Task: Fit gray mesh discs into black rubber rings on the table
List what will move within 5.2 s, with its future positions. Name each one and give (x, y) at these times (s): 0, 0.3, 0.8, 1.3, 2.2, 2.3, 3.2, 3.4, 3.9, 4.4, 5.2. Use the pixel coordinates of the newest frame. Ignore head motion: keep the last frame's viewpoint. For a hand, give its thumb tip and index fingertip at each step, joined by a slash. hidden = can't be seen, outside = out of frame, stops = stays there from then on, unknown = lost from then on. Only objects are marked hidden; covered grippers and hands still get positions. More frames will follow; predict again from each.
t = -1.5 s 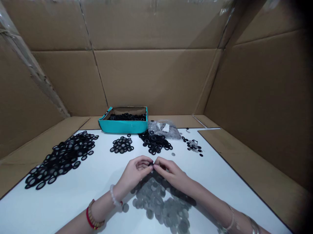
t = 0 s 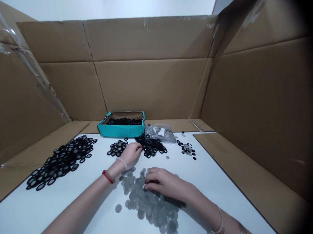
black rubber ring: (142, 148) (148, 159) (149, 160) (143, 157) (140, 161) (141, 161) stops
gray mesh disc: (145, 187) (147, 165) (149, 162) (186, 147) hidden hidden hidden hidden hidden hidden hidden
gray mesh disc: hidden hidden hidden hidden (150, 185) (149, 179) (144, 164) stops
left hand: (143, 149)/(144, 151) (148, 157)/(150, 161) (151, 159)/(152, 161) (143, 156)/(143, 154) (142, 161)/(141, 161) (142, 161)/(141, 162) (145, 164)/(145, 162) (145, 164)/(141, 158) (143, 161)/(141, 158) (141, 165)/(144, 160) (143, 163)/(141, 160)
right hand: (146, 189)/(146, 192) (150, 164)/(148, 160) (152, 162)/(150, 159) (189, 147)/(187, 149) (152, 187)/(149, 187) (152, 181)/(148, 182) (144, 164)/(145, 165) (144, 162)/(150, 168) (144, 164)/(147, 167) (147, 166)/(150, 170) (145, 165)/(147, 168)

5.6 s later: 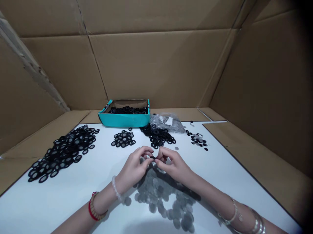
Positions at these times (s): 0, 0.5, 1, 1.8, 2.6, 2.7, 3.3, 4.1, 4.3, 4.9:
left hand: (151, 158)/(155, 154) (152, 153)/(151, 149) (152, 153)/(150, 150) (155, 156)/(153, 153) (155, 154)/(153, 152) (153, 151)/(154, 151) (154, 157)/(150, 152) (157, 166)/(153, 160) (156, 165)/(153, 159) (156, 155)/(152, 151)
right hand: (157, 159)/(162, 164) (155, 157)/(157, 160) (155, 157)/(157, 161) (157, 152)/(159, 160) (156, 153)/(162, 161) (157, 152)/(162, 160) (154, 158)/(163, 165) (153, 161)/(162, 171) (153, 161)/(163, 170) (156, 155)/(161, 167)

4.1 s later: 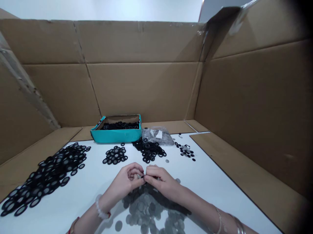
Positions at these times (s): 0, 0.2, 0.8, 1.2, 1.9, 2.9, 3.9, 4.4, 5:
black rubber ring: (143, 176) (144, 178) (144, 169) (143, 174) (113, 152) hidden hidden hidden hidden
gray mesh disc: (143, 176) (144, 178) (144, 170) (143, 175) (113, 152) hidden hidden hidden hidden
black rubber ring: hidden hidden hidden hidden hidden (144, 151) (147, 165) stops
gray mesh disc: hidden hidden hidden hidden hidden (150, 178) (147, 166) stops
left hand: (148, 181)/(144, 175) (146, 181)/(144, 174) (146, 170)/(143, 166) (146, 173)/(140, 168) (118, 152)/(118, 153) (146, 153)/(147, 152) (150, 165)/(147, 161) (149, 165)/(146, 161) (147, 164)/(146, 159)
right hand: (143, 176)/(153, 186) (143, 176)/(153, 185) (146, 170)/(151, 181) (145, 172)/(153, 183) (147, 205)/(144, 195) (153, 178)/(149, 182) (148, 166)/(153, 169) (149, 165)/(153, 169) (147, 167)/(150, 168)

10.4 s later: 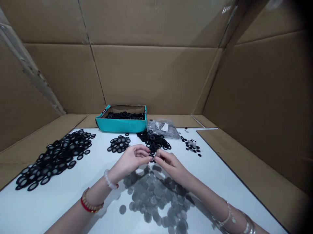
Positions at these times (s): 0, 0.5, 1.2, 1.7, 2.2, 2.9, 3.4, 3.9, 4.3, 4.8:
left hand: (155, 158)/(151, 154) (156, 155)/(152, 150) (158, 156)/(153, 154) (157, 155)/(157, 152) (158, 157)/(154, 151) (157, 154)/(157, 152) (155, 157)/(154, 161) (157, 154)/(152, 148) (158, 155)/(153, 149) (157, 153)/(158, 151)
right hand: (155, 157)/(161, 164) (156, 155)/(158, 162) (155, 157)/(161, 166) (155, 156)/(160, 164) (156, 156)/(164, 165) (158, 154)/(160, 164) (158, 158)/(162, 168) (158, 155)/(161, 166) (156, 155)/(162, 167) (161, 151)/(163, 164)

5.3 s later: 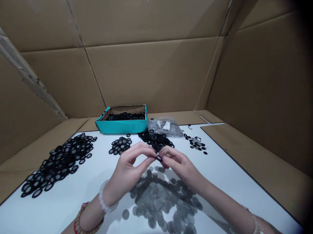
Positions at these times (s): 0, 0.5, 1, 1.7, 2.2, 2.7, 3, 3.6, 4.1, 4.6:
black rubber ring: (159, 158) (158, 157) (156, 157) (154, 159) (123, 142) hidden hidden hidden hidden hidden
black rubber ring: hidden hidden hidden hidden hidden (143, 139) (154, 150) (153, 154) (153, 159) (154, 157)
gray mesh disc: hidden hidden hidden hidden hidden (151, 182) (155, 156) (154, 156) (153, 160) (154, 157)
left hand: (155, 158)/(158, 159) (157, 157)/(158, 153) (156, 155)/(153, 151) (156, 159)/(153, 155) (125, 143)/(128, 141) (145, 139)/(146, 139) (154, 152)/(154, 151) (153, 156)/(151, 155) (155, 159)/(149, 157) (155, 156)/(150, 155)
right hand: (162, 156)/(161, 162) (162, 155)/(165, 163) (158, 160)/(160, 165) (155, 160)/(163, 169) (158, 196)/(150, 189) (155, 180)/(151, 185) (156, 155)/(155, 149) (155, 158)/(157, 161) (155, 157)/(159, 163) (154, 159)/(159, 162)

